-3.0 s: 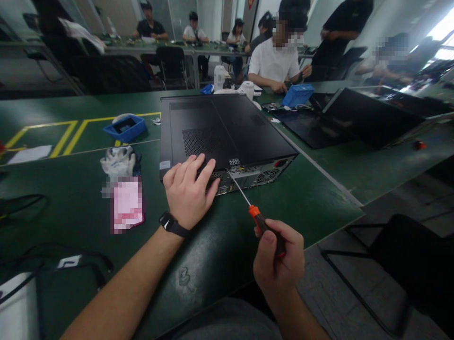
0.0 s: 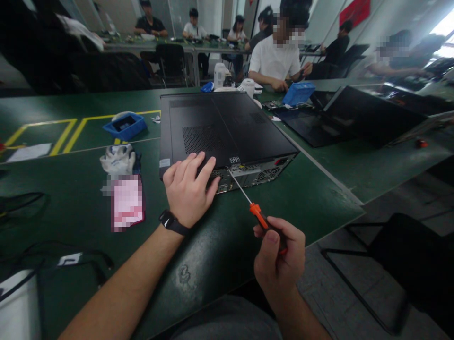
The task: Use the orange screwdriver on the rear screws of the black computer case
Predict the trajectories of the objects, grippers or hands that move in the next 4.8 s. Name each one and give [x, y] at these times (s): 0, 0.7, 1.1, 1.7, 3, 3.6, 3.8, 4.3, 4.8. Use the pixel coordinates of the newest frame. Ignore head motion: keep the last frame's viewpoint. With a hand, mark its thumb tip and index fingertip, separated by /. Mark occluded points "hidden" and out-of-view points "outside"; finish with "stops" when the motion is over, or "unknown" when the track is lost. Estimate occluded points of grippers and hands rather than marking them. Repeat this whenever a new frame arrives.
left hand: [215, 179]/[215, 159] [214, 179]/[215, 158] [215, 179]/[216, 159] [215, 180]/[216, 158] [216, 178]/[216, 159] [223, 181]/[218, 162] [247, 200]/[235, 208] [269, 213]/[266, 228] [260, 208]/[264, 224]
right hand: [266, 232]/[269, 218] [266, 233]/[271, 219] [262, 233]/[270, 219] [262, 233]/[273, 218] [259, 233]/[264, 221] [262, 228]/[262, 216] [270, 231]/[266, 215] [299, 220]/[289, 195] [252, 118]/[248, 132]

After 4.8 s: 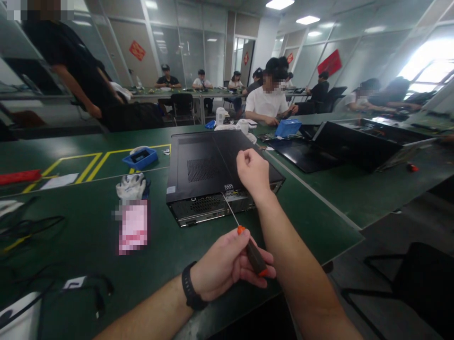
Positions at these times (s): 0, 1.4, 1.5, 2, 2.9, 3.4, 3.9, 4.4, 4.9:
left hand: [248, 228]/[254, 245] [238, 244]/[253, 243] [241, 251]/[255, 245] [241, 255]/[248, 250] [242, 262]/[246, 251] [243, 261]/[249, 248] [243, 259]/[254, 247] [242, 260]/[248, 245] [243, 264]/[245, 253]
right hand: [242, 154]/[240, 164] [233, 160]/[235, 168] stops

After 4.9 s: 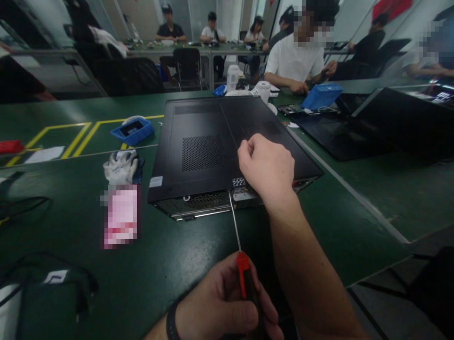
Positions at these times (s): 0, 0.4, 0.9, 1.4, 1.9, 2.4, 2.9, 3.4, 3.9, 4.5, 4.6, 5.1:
left hand: [252, 315]/[255, 286] [253, 314]/[259, 288] [254, 311]/[262, 287] [255, 309]/[261, 285] [254, 312]/[264, 284] [252, 308]/[265, 283] [253, 308]/[268, 284] [251, 303]/[262, 282] [250, 300]/[260, 279] [253, 304]/[264, 281] [255, 308]/[265, 282] [251, 297]/[261, 279]

